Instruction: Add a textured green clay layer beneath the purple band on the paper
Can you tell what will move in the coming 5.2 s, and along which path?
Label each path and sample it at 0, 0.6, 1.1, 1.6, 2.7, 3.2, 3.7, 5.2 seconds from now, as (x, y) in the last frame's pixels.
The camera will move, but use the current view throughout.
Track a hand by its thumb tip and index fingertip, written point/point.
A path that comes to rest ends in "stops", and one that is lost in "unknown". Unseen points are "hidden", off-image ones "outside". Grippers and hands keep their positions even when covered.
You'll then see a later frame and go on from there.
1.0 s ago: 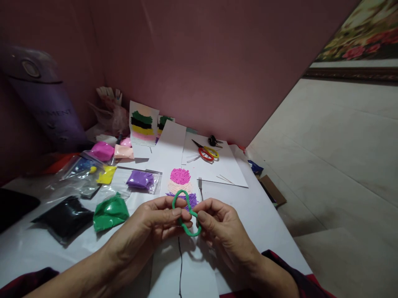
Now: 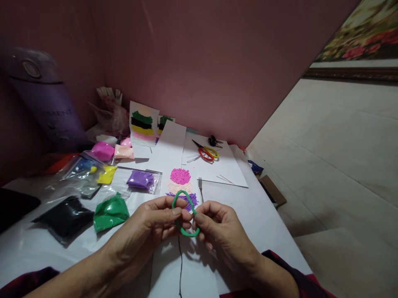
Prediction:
left hand: (187, 212)/(189, 206) (188, 211)/(188, 206) (189, 210)/(188, 203) (188, 211)/(189, 204) (189, 208)/(191, 206) (179, 192)/(188, 204) (181, 196)/(189, 204) (194, 216)/(191, 205)
right hand: (193, 210)/(194, 219) (190, 212)/(191, 220) (195, 209)/(195, 214) (193, 210)/(196, 218) (200, 201)/(198, 224) (197, 208)/(198, 216) (196, 206)/(197, 215) (199, 207)/(199, 211)

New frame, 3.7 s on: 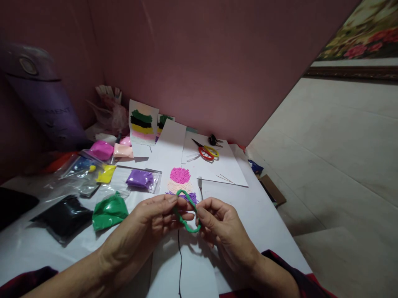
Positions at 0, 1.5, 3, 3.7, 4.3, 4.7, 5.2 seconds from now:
green clay loop: (187, 212) (190, 212) (193, 214) (193, 216) (191, 212) (194, 213) (194, 221)
left hand: (180, 195)/(188, 203) (193, 216)/(190, 204) (195, 222)/(192, 208) (194, 217)/(189, 218) (191, 207)/(190, 202) (187, 203)/(193, 204) (186, 204)/(190, 211)
right hand: (195, 205)/(196, 215) (199, 206)/(198, 211) (200, 204)/(198, 210) (205, 198)/(200, 211) (202, 202)/(202, 213) (204, 198)/(203, 208) (204, 199)/(203, 208)

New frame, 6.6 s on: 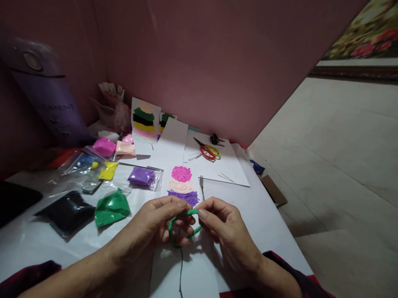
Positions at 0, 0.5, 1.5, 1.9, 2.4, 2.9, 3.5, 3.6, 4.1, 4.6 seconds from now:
left hand: (190, 201)/(191, 214) (194, 202)/(191, 222) (196, 208)/(191, 219) (193, 202)/(189, 221) (192, 199)/(192, 215) (191, 206)/(186, 214) (196, 210)/(193, 216) (196, 208)/(193, 215) (196, 214)/(192, 218) (196, 218)/(190, 223)
right hand: (196, 210)/(197, 217) (196, 211)/(197, 216) (197, 208)/(193, 215) (194, 213)/(195, 217) (198, 207)/(196, 210) (193, 222)/(195, 205) (196, 215)/(196, 209) (196, 213)/(197, 212) (196, 214)/(198, 214) (193, 217)/(196, 223)

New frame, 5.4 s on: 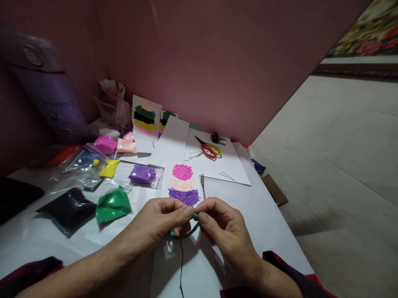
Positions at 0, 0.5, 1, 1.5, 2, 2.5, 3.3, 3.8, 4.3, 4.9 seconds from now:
green clay loop: (185, 227) (186, 224) (185, 225) (184, 229) (185, 229) (185, 220) (195, 214) stops
left hand: (198, 213)/(189, 223) (198, 212)/(190, 219) (198, 213)/(190, 218) (200, 214)/(192, 222) (201, 213)/(194, 220) (185, 191)/(192, 214) (195, 215)/(194, 198) (193, 212)/(193, 199) (195, 208)/(194, 202) (195, 204)/(197, 201)
right hand: (197, 212)/(195, 216) (188, 222)/(195, 214) (195, 213)/(195, 211) (194, 213)/(195, 217) (195, 213)/(196, 218) (192, 215)/(194, 220) (205, 196)/(199, 201) stops

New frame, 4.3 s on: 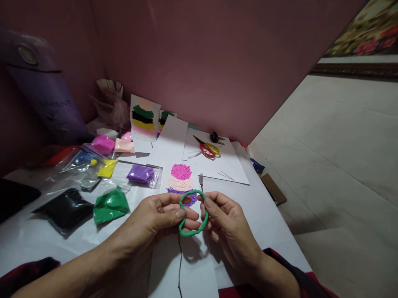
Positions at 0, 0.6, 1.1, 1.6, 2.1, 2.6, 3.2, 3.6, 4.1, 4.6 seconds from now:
left hand: (193, 208)/(192, 201) (193, 203)/(195, 200) (189, 195)/(195, 206) (187, 197)/(193, 201) (189, 195)/(193, 206) (194, 208)/(188, 214) (190, 207)/(192, 203) (191, 206)/(190, 199) (186, 197)/(187, 193) (188, 197)/(184, 201)

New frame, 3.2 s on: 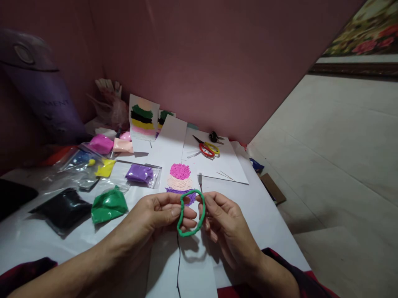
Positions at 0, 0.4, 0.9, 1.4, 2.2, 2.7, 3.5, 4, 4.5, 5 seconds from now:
left hand: (189, 206)/(191, 203) (189, 206)/(189, 198) (185, 197)/(185, 193) (187, 197)/(183, 201) (187, 192)/(185, 206) (186, 192)/(185, 206) (186, 199)/(187, 195) (191, 204)/(190, 196) (188, 206)/(188, 193) (187, 207)/(189, 192)
right hand: (204, 194)/(200, 204) (200, 201)/(197, 200) (204, 198)/(201, 199) stops

